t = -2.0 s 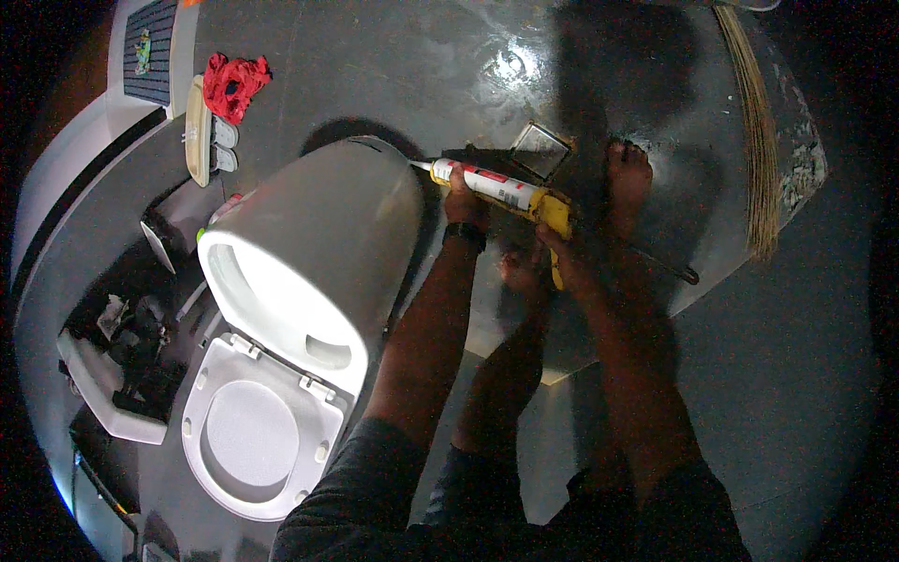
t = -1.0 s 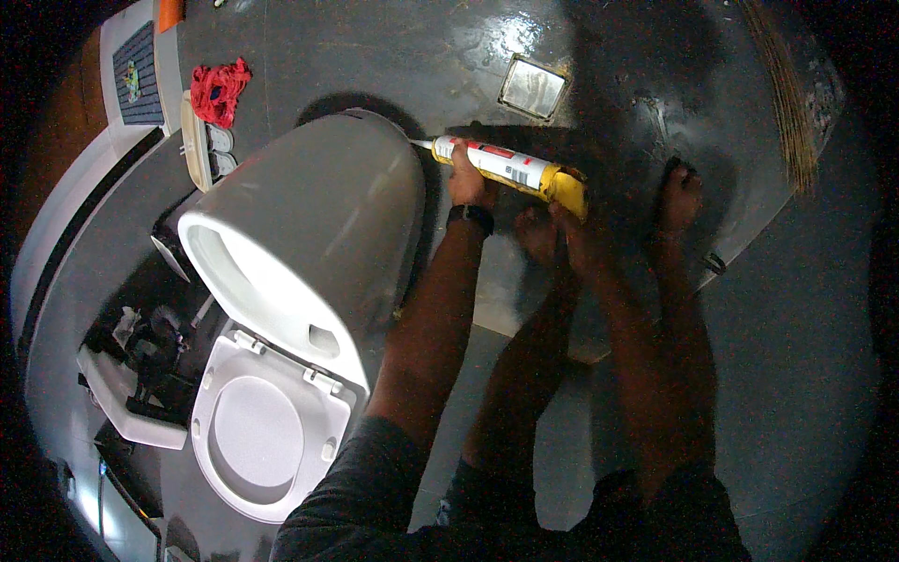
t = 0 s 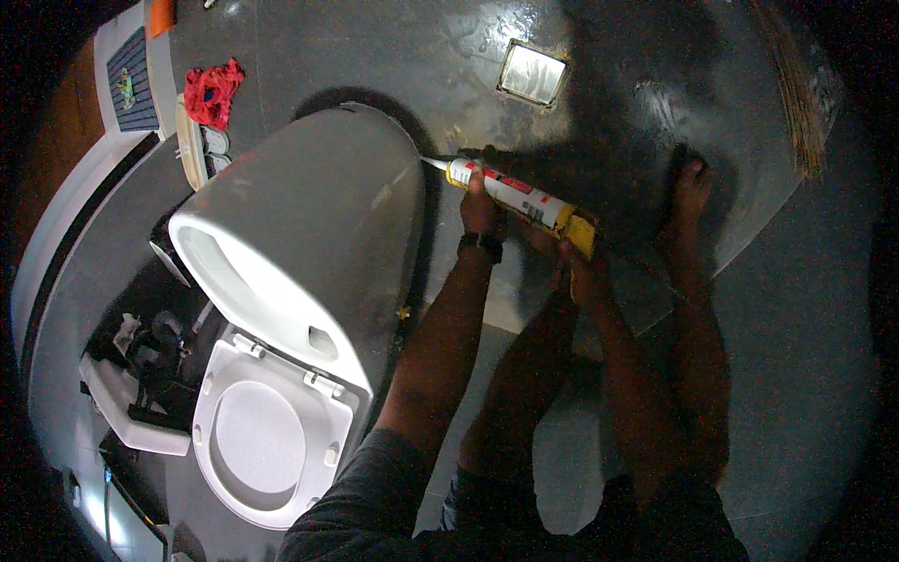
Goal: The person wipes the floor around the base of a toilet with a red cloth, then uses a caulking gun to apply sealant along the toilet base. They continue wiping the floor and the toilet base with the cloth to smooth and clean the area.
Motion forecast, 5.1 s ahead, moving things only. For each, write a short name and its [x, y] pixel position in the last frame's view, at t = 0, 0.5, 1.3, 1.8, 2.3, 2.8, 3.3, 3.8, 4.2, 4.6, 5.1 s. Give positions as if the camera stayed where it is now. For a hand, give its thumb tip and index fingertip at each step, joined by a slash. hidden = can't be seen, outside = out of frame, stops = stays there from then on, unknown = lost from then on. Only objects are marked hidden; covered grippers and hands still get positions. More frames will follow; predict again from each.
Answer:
yellow caulking gun with sealant tube: [527, 202] [562, 258] [486, 351] [512, 287] [506, 242] [504, 243] [506, 243] [509, 250] stops
left hand: [468, 166]/[495, 174] [519, 232]/[531, 225] [448, 335]/[462, 316] [463, 289]/[478, 269] [467, 264]/[484, 234] [461, 260]/[483, 231] [463, 258]/[485, 233] [458, 264]/[480, 243] [455, 271]/[471, 251] [457, 267]/[473, 246] [459, 267]/[481, 247]
right hand: [575, 231]/[561, 228] [638, 273]/[621, 267] [530, 366]/[501, 359] [531, 255]/[518, 266] [508, 190]/[500, 214] [523, 194]/[507, 226] [527, 202]/[513, 222] [548, 189]/[521, 208] [540, 197]/[514, 216] [545, 193]/[516, 213] [550, 192]/[523, 205]

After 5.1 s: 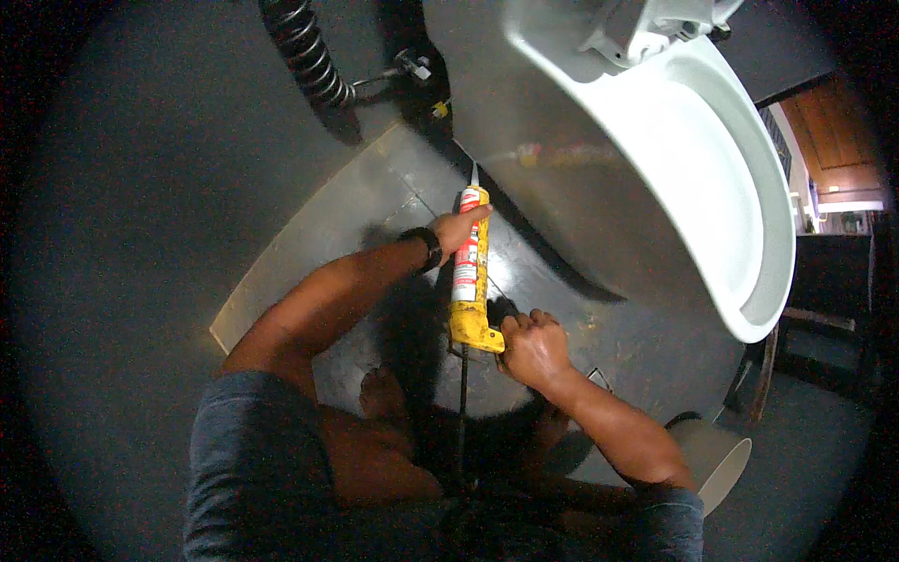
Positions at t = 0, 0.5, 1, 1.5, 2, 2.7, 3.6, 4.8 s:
yellow caulking gun with sealant tube: [472, 264] [474, 262] [470, 249] [473, 241] [465, 234] [468, 210] [476, 231] [474, 219]
left hand: [489, 205]/[483, 228] [489, 204]/[482, 228] [484, 213]/[475, 235] [493, 229]/[489, 255] [497, 236]/[491, 253] [499, 227]/[493, 252] [491, 231]/[486, 254] [493, 224]/[482, 251]
right hand: [503, 353]/[513, 334] [499, 351]/[510, 336] [503, 356]/[512, 340] [506, 372]/[517, 358] [512, 382]/[521, 357] [511, 368]/[524, 344] [511, 379]/[526, 356] [512, 371]/[525, 353]

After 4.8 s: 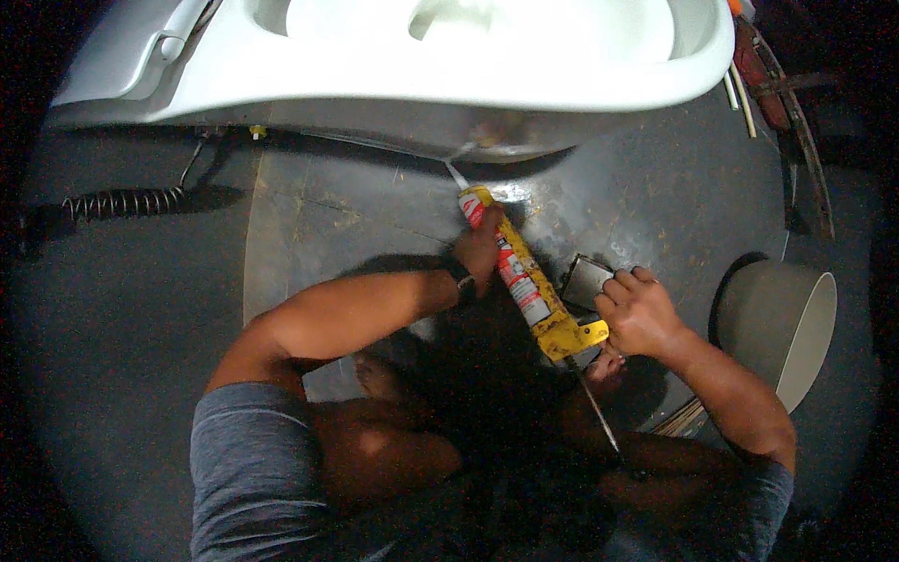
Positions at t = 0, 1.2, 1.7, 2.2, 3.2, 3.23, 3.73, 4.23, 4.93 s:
yellow caulking gun with sealant tube: [521, 275] [529, 276] [534, 278] [624, 247] [649, 174] [647, 174] [666, 198] stops
red cloth: hidden hidden hidden hidden outside outside outside outside [597, 18]
left hand: [497, 201]/[501, 230] [504, 209]/[517, 232] [510, 211]/[519, 229] [641, 158]/[640, 193] unknown
right hand: [607, 332]/[609, 309] [617, 337]/[620, 313] [625, 334]/[627, 311] [639, 392]/[658, 313] [630, 187]/[657, 187] [629, 189]/[656, 188] [617, 57]/[630, 61] [609, 49]/[629, 62] [592, 26]/[597, 32]

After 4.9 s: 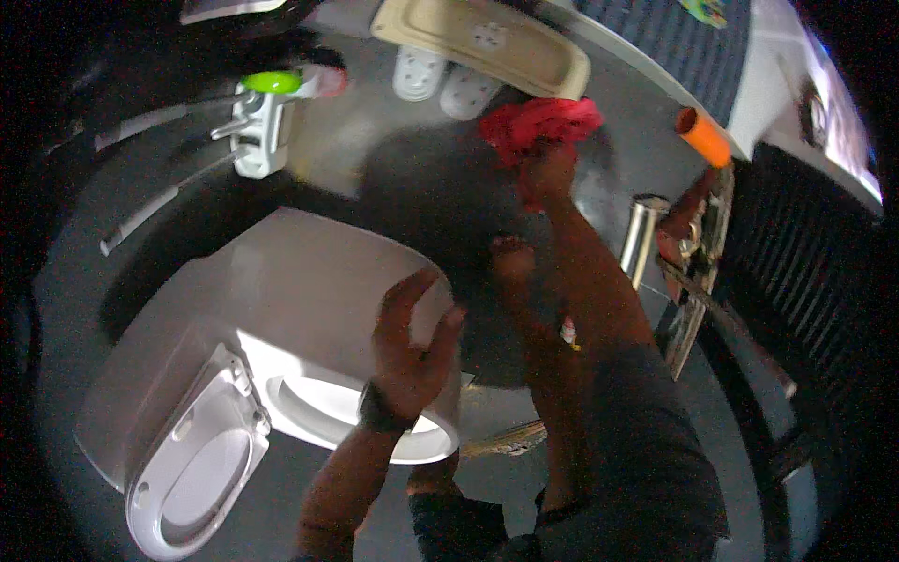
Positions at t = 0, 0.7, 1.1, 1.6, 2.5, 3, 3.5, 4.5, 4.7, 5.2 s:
left hand: [455, 313]/[436, 275] [589, 158]/[585, 150] [307, 324]/[289, 301] [341, 391]/[335, 362] [369, 412]/[359, 395] [369, 418]/[356, 407] [343, 402]/[337, 395] [296, 344]/[298, 336] [293, 342]/[294, 336] [287, 339]/[289, 329]
right hand: [532, 152]/[540, 145] [597, 146]/[603, 141] [415, 206]/[397, 184] [316, 211]/[317, 204] [318, 226]/[293, 220] [334, 229]/[307, 225] [357, 230]/[342, 229] [571, 176]/[579, 145] [585, 163]/[593, 134] [594, 138]/[599, 107]

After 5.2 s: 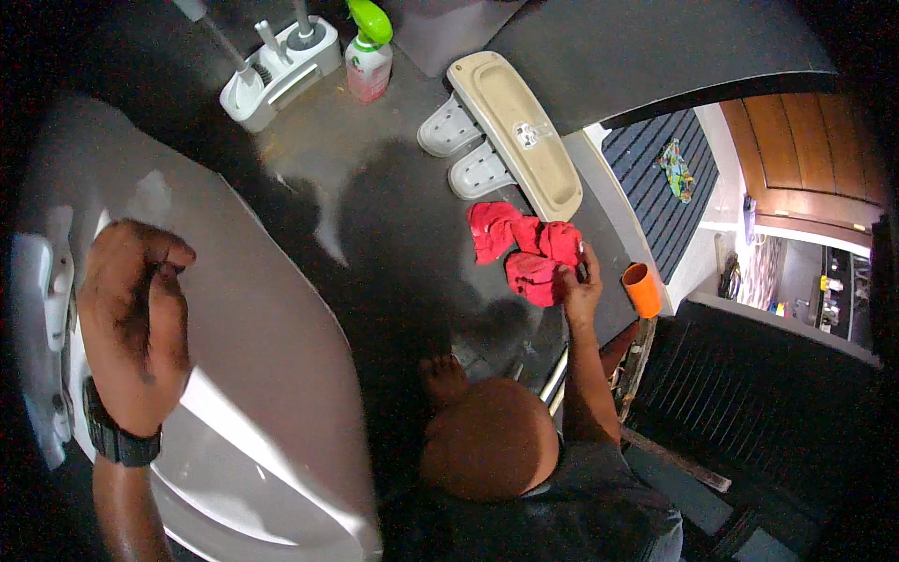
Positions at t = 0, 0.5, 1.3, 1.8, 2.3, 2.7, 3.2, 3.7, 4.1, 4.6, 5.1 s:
red cloth: [527, 251] [533, 247] [529, 250] [531, 243] [527, 243] [509, 230] [509, 230] [509, 230] [531, 241] [529, 250] [521, 248]
left hand: [158, 279]/[169, 269] [165, 274]/[172, 262] [163, 286]/[168, 266] [158, 288]/[165, 271] [147, 289]/[168, 268] [151, 281]/[167, 264] [156, 283]/[165, 273] [146, 288]/[156, 276] [149, 291]/[161, 277] [145, 287]/[153, 278] [144, 293]/[154, 280]
right hand: [560, 269]/[578, 243] [498, 246]/[504, 215] [513, 254]/[501, 243] [504, 242]/[512, 229] [507, 228]/[518, 236] [373, 255]/[362, 209] [253, 215]/[236, 195] [360, 215]/[324, 200] [493, 258]/[517, 253] [564, 250]/[579, 255] [546, 243]/[551, 247]

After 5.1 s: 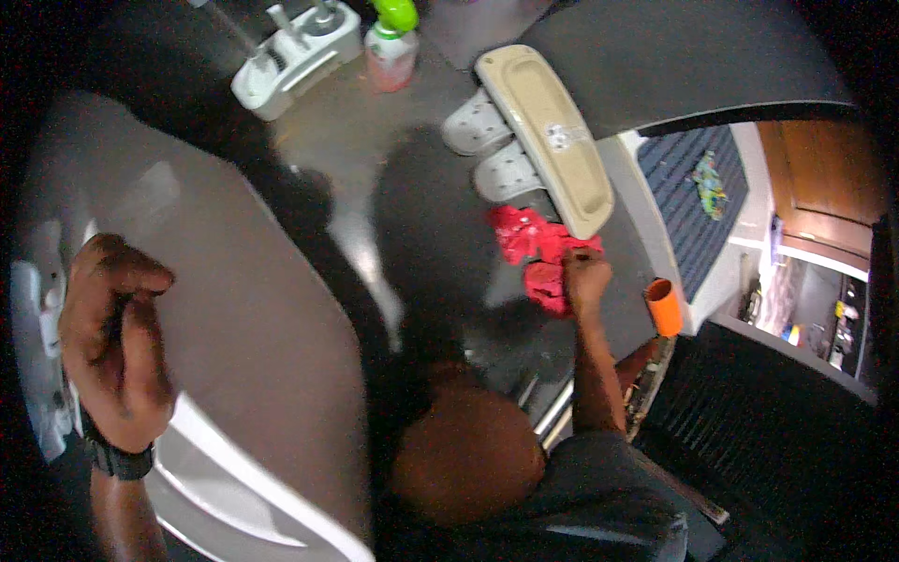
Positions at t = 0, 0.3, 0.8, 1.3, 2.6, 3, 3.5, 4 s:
right hand: [571, 251]/[576, 255] [570, 265]/[574, 259] [388, 230]/[374, 189] [270, 208]/[250, 180] [299, 232]/[261, 206] [308, 250]/[267, 218] [354, 259]/[329, 253] [536, 308]/[560, 255]

